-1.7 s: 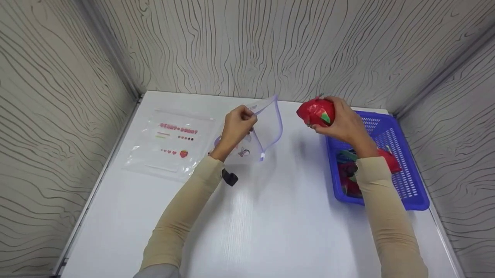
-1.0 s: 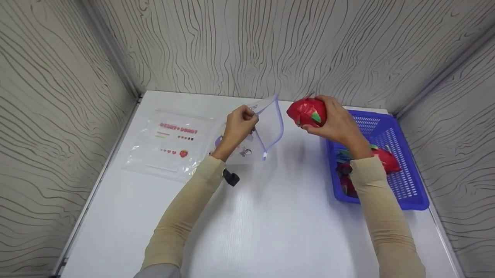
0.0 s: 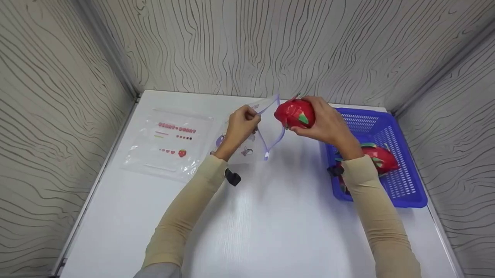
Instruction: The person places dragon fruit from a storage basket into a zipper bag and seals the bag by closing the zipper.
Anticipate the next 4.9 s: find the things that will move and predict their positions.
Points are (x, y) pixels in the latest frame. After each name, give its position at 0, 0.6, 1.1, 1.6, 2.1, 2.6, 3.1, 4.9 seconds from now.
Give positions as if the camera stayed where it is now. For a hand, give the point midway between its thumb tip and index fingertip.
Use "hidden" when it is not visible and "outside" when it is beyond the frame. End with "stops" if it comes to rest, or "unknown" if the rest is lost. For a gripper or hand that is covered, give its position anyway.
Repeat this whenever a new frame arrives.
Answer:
red dragon fruit with green leaves: (295, 114) (289, 118) (283, 123) (280, 126) (277, 127) (274, 129) (271, 131) (250, 143)
left hand: (264, 124) (267, 124) (269, 125) (270, 126) (272, 125) stops
right hand: (303, 122) (296, 126) (289, 129) (284, 133) (282, 135) (278, 136) (273, 138) (259, 145)

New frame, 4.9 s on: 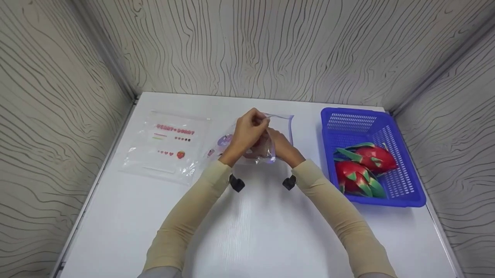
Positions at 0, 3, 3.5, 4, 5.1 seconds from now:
red dragon fruit with green leaves: (249, 144) hidden hidden (227, 151) (240, 156)

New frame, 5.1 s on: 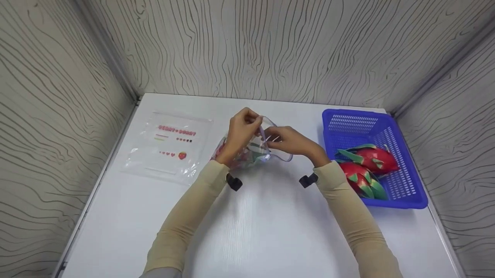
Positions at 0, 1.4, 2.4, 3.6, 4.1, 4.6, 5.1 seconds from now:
right hand: (270, 148) (303, 132) (328, 128) (349, 132) (356, 137) (362, 141) (367, 146)

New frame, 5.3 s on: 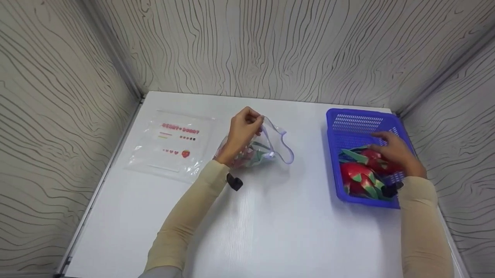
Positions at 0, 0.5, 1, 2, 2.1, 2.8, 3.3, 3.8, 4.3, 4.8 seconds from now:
right hand: (375, 147) (380, 152) (384, 160) (389, 162) (388, 162) (387, 162) (386, 164) (385, 162) (385, 161) (386, 157)

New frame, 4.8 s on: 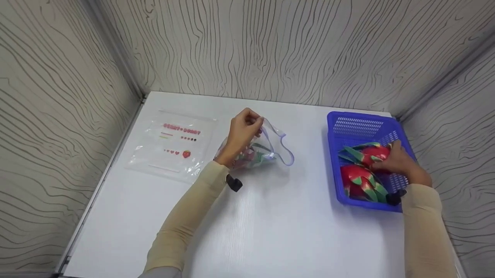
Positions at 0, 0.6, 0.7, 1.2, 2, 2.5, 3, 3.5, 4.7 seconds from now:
red dragon fruit with green leaves: (374, 155) (376, 147) (376, 145) (373, 140) (372, 132) (372, 129) (367, 126) (363, 126) (353, 124)
right hand: (386, 160) (389, 149) (388, 148) (384, 144) (380, 140) (382, 136) (376, 133) (372, 133) (362, 131)

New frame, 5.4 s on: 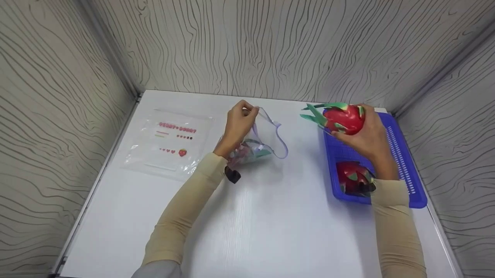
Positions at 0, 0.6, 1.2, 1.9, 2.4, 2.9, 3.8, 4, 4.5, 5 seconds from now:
red dragon fruit with green leaves: (343, 120) (337, 118) (330, 118) (318, 122) (309, 126) (301, 128) (290, 129) (287, 127) (281, 129) (278, 128)
right hand: (351, 127) (344, 125) (338, 125) (326, 129) (317, 132) (309, 135) (297, 135) (295, 135) (288, 135) (285, 134)

